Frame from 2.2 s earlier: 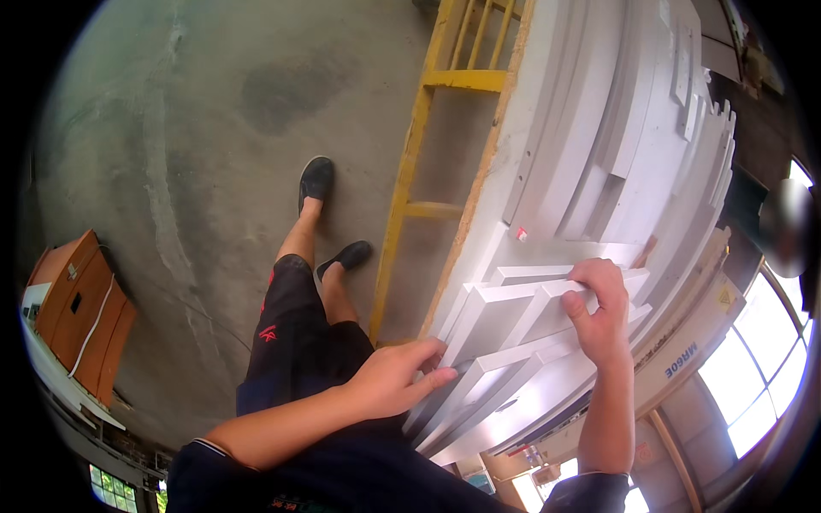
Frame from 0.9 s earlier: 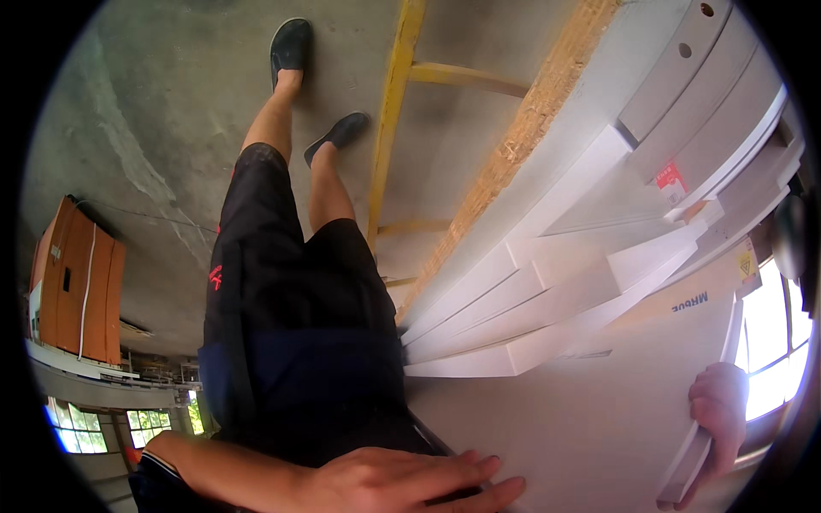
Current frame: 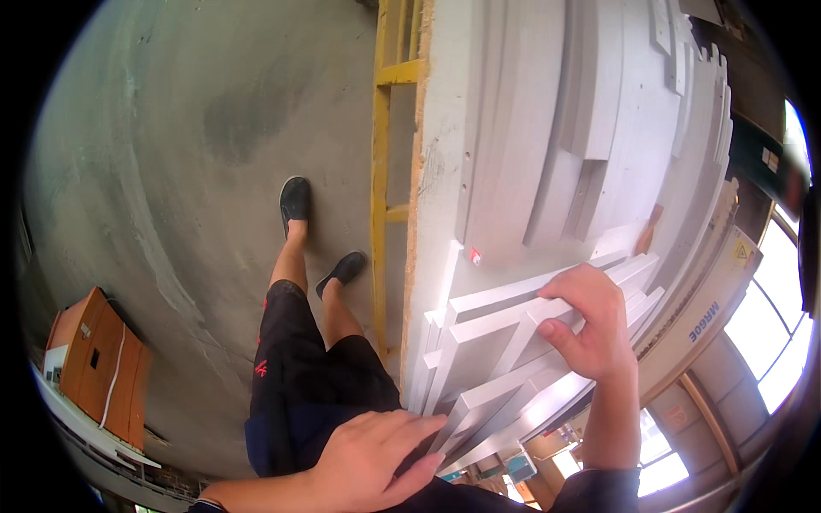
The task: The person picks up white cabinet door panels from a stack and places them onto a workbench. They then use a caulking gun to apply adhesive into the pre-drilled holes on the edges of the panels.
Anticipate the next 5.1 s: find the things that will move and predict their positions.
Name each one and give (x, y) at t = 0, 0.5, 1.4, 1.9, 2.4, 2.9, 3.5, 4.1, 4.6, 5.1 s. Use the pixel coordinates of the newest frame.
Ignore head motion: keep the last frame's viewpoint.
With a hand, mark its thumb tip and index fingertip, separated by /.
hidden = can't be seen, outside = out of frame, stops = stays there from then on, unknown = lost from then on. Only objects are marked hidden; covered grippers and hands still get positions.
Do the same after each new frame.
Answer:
pair of white cabinet door panels: (532, 391) (536, 360) (490, 369) (500, 360) (508, 369) (509, 365) (508, 344) (515, 349) (533, 340) (533, 340)
white door panel with hinge holes: hidden hidden hidden hidden hidden (459, 469) (459, 469) (459, 469) (447, 454) (410, 413)
left hand: (441, 457)/(444, 426) (460, 316)/(421, 273) (548, 148)/(496, 124) (572, 180)/(512, 148) (584, 220)/(537, 194) (601, 230)/(559, 196) (615, 193)/(569, 159) (606, 156)/(568, 128) (489, 213)/(443, 177) (357, 332)/(416, 278)
right hand: (537, 323)/(551, 293) (560, 430)/(571, 423) (417, 464)/(410, 455) (418, 458)/(414, 450) (433, 458)/(429, 453) (443, 445)/(434, 437) (447, 446)/(437, 437) (392, 440)/(384, 436) (391, 426)/(386, 424) (388, 437)/(387, 427)

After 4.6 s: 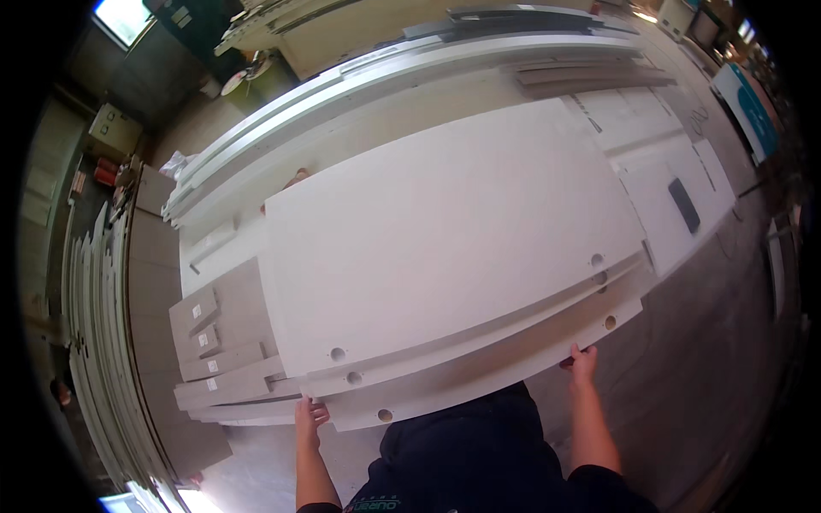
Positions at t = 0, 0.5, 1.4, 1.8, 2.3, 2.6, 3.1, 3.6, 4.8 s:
white door panel with hinge holes: (494, 372) (495, 370) (496, 381) (500, 381) (480, 374) (480, 367) (471, 371) stops
left hand: (304, 396)/(312, 399) (375, 429)/(334, 416) (381, 435)/(356, 428) (379, 431)/(356, 423) (377, 421)/(376, 418) (358, 419)/(340, 411) (356, 423)/(317, 405) (354, 423)/(319, 410) (333, 410)/(304, 400)
right hand: (574, 342)/(577, 343) (635, 307)/(626, 304) (640, 310)/(632, 308) (641, 302)/(632, 301) (636, 300)/(630, 296) (641, 301)/(632, 295) (645, 308)/(636, 298) (650, 305)/(635, 299) (636, 309)/(630, 308)

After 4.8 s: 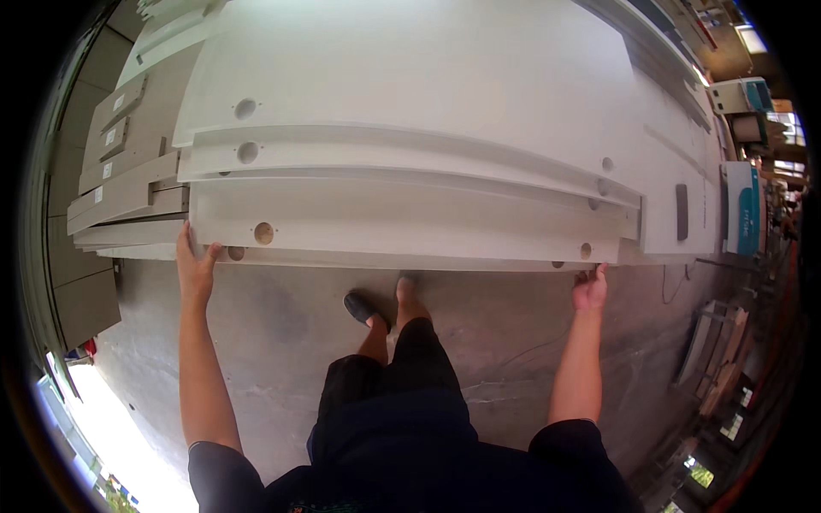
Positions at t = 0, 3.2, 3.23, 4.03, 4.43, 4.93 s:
white door panel with hinge holes: (417, 224) (401, 213) (401, 215) (402, 216) (405, 217) (396, 213)
left hand: (217, 242)/(187, 221) (176, 189)/(191, 198) (175, 189)/(191, 199) (182, 191)/(179, 184) (174, 198)/(183, 192) (208, 266)/(202, 249)
right hand: (604, 262)/(596, 259) (639, 224)/(640, 223) (639, 225)/(639, 224) (639, 229)/(641, 229) (640, 236)/(641, 232) (605, 270)/(609, 254)

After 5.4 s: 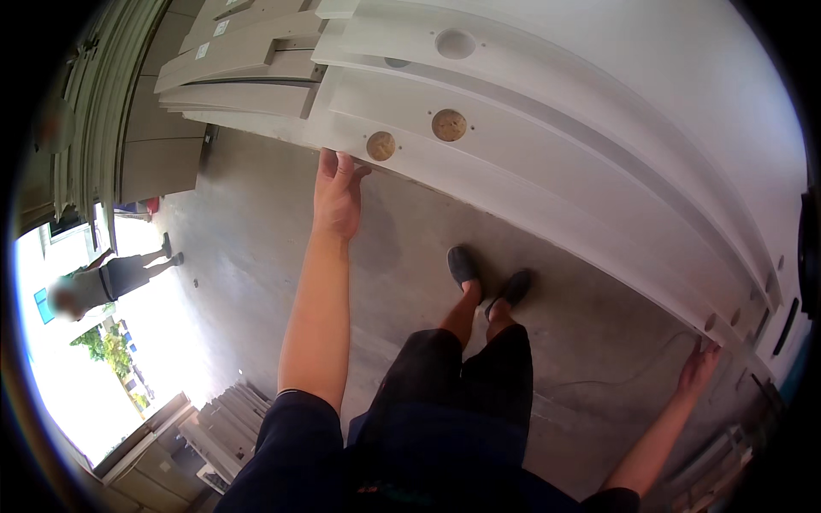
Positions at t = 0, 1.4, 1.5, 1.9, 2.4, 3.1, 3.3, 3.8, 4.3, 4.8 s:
white door panel with hinge holes: (558, 218) (559, 210) (555, 213) (552, 218) (553, 215) (565, 185) (571, 180) stops
white door panel with hinge holes: hidden (577, 237) (577, 237) (577, 237) (577, 237) (577, 237) (619, 247) (615, 243) (611, 241) (596, 232)
left hand: (343, 149)/(343, 128) (348, 130)/(329, 119) (344, 134)/(328, 121) (350, 140)/(327, 122) (360, 135)/(330, 127) (363, 113)/(328, 120) (343, 112)/(325, 113) (340, 108)/(318, 111) (333, 106)/(325, 111) (336, 128)/(322, 115)
right hand: (716, 344)/(722, 329) (716, 337)/(717, 332) (714, 338)/(717, 332) (714, 338)/(723, 335) (717, 335)/(720, 339) (718, 321)/(714, 332) (715, 310)/(710, 326) (709, 305)/(713, 320) (707, 304)/(708, 327) (707, 315)/(713, 321)

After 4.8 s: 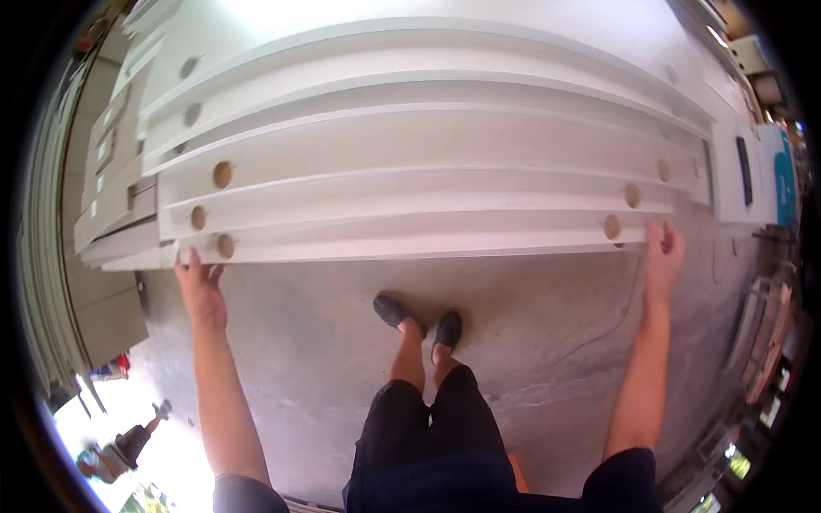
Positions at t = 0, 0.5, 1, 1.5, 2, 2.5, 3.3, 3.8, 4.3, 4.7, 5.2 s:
white door panel with hinge holes: (417, 231) (387, 239) (380, 226) (393, 205) (395, 204) (394, 208) (390, 212) (441, 212) (424, 188) (410, 201) (404, 208)
left hand: (192, 248)/(186, 239) (208, 253)/(193, 240) (209, 245)/(193, 244) (212, 238)/(192, 239) (222, 234)/(201, 236) (224, 231)/(201, 231) (220, 231)/(198, 233) (214, 231)/(192, 231) (208, 229)/(176, 221) (211, 231)/(183, 218) (208, 232)/(188, 214)
right hand: (651, 226)/(664, 226) (661, 233)/(677, 219) (665, 236)/(680, 227) (653, 222)/(667, 225) (646, 221)/(666, 223) (644, 217)/(665, 221) (642, 220)/(663, 228) (630, 221)/(652, 231) (636, 214)/(655, 225) (643, 209)/(661, 220) (649, 206)/(665, 219)

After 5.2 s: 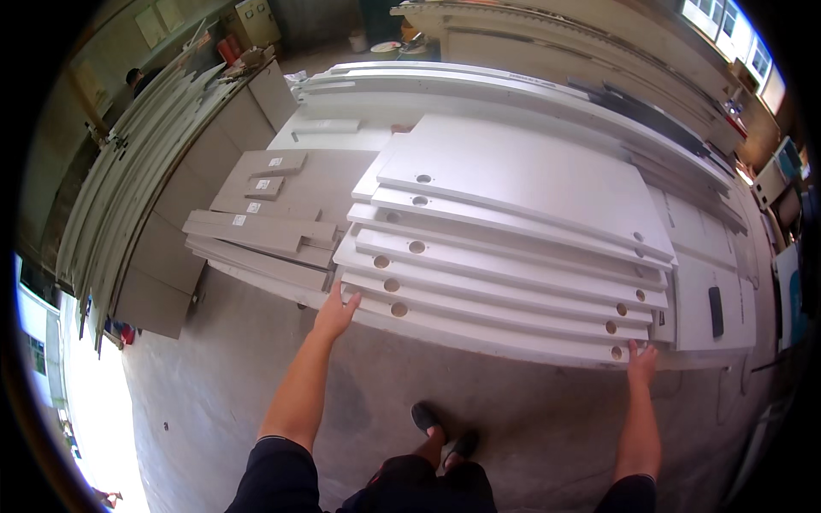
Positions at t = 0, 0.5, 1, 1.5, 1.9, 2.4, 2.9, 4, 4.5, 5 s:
pair of white cabinet door panels: (532, 173) (532, 173) (532, 173) (532, 173) (512, 187) (509, 210) (505, 203) (498, 195) (545, 224) (584, 327)
left hand: (357, 297)/(339, 279) (359, 309)/(340, 293) (357, 304)/(332, 287) (376, 250)/(350, 234) (386, 154)/(365, 159) (405, 153)/(377, 165) (408, 145)/(390, 167) (372, 149)/(354, 168) (286, 194)/(286, 202) (410, 169)/(404, 170)
right hand: (631, 341)/(645, 350) (623, 350)/(635, 356) (639, 344)/(652, 345) (590, 170)/(598, 165) (592, 197)/(600, 188) (656, 220)/(661, 239) (656, 203)/(645, 218) (690, 216)/(677, 224) (699, 261)/(689, 278) (696, 418)/(684, 421)

